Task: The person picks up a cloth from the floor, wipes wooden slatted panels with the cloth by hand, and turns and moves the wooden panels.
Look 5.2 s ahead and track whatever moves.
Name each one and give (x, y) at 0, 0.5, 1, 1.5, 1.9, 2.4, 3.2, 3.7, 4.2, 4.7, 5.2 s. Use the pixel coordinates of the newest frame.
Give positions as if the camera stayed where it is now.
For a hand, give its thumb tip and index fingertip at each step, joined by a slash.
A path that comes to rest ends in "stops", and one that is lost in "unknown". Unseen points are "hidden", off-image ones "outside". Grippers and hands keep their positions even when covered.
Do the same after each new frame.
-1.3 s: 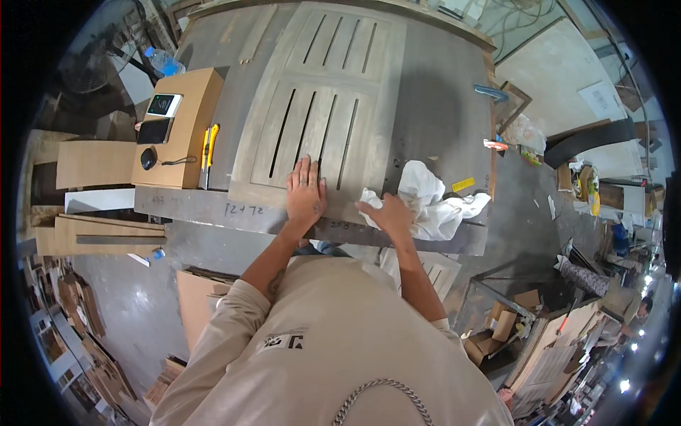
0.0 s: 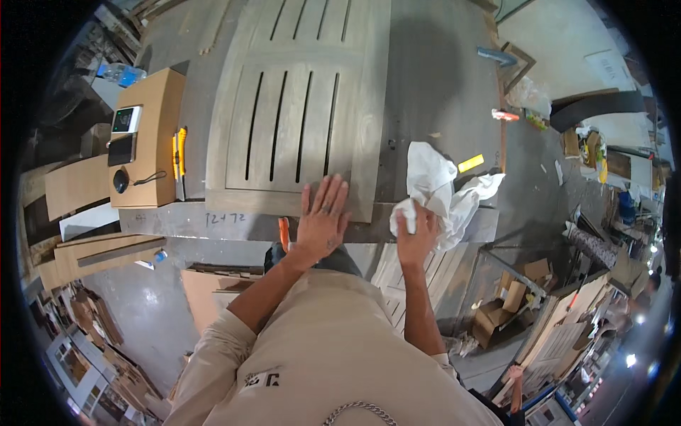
white cloth: (439, 197) (432, 195) (313, 167) (285, 170) (282, 166) (293, 162) (394, 107) (457, 134) stops
gray wooden slatted panel: (299, 70) (299, 70) (299, 70) (299, 70) (299, 70) (299, 70) (300, 61) (303, 67) (300, 62) (319, 49) (426, 284)
left hand: (343, 213)/(339, 183) (365, 225)/(372, 199) (214, 206)/(205, 201) (222, 215)/(208, 199) (224, 217)/(216, 198) (221, 220)/(215, 201) (219, 174)/(211, 156) (218, 154)/(216, 148) (203, 108)/(218, 114) (189, 103)/(205, 109) (304, 187)/(312, 177)
right hand: (404, 219)/(412, 203) (398, 234)/(412, 215) (256, 188)/(232, 174) (244, 201)/(221, 189) (245, 197)/(220, 189) (238, 203)/(221, 190) (431, 133)/(467, 113) (383, 151)/(395, 142) (385, 117)/(386, 132) (385, 179)/(374, 193) (343, 349)/(331, 336)

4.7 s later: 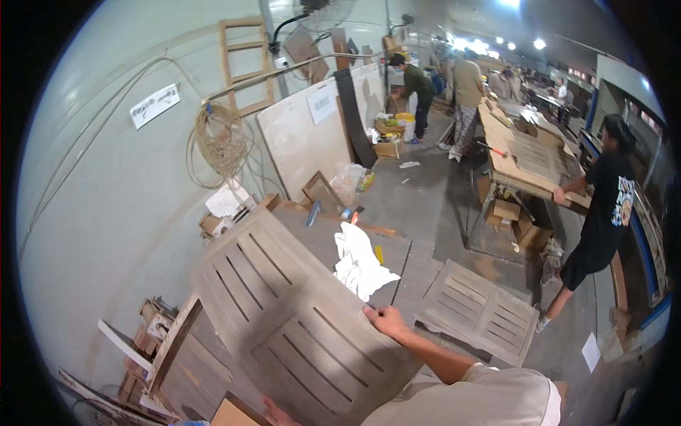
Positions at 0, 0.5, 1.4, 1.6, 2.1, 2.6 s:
gray wooden slatted panel: (281, 316) (442, 296) outside outside outside outside
left hand: (264, 398)/(273, 399) (352, 349)/(352, 347) outside outside outside (397, 411)/(386, 415)
right hand: (367, 309)/(377, 320) (488, 360)/(479, 371) outside outside outside outside

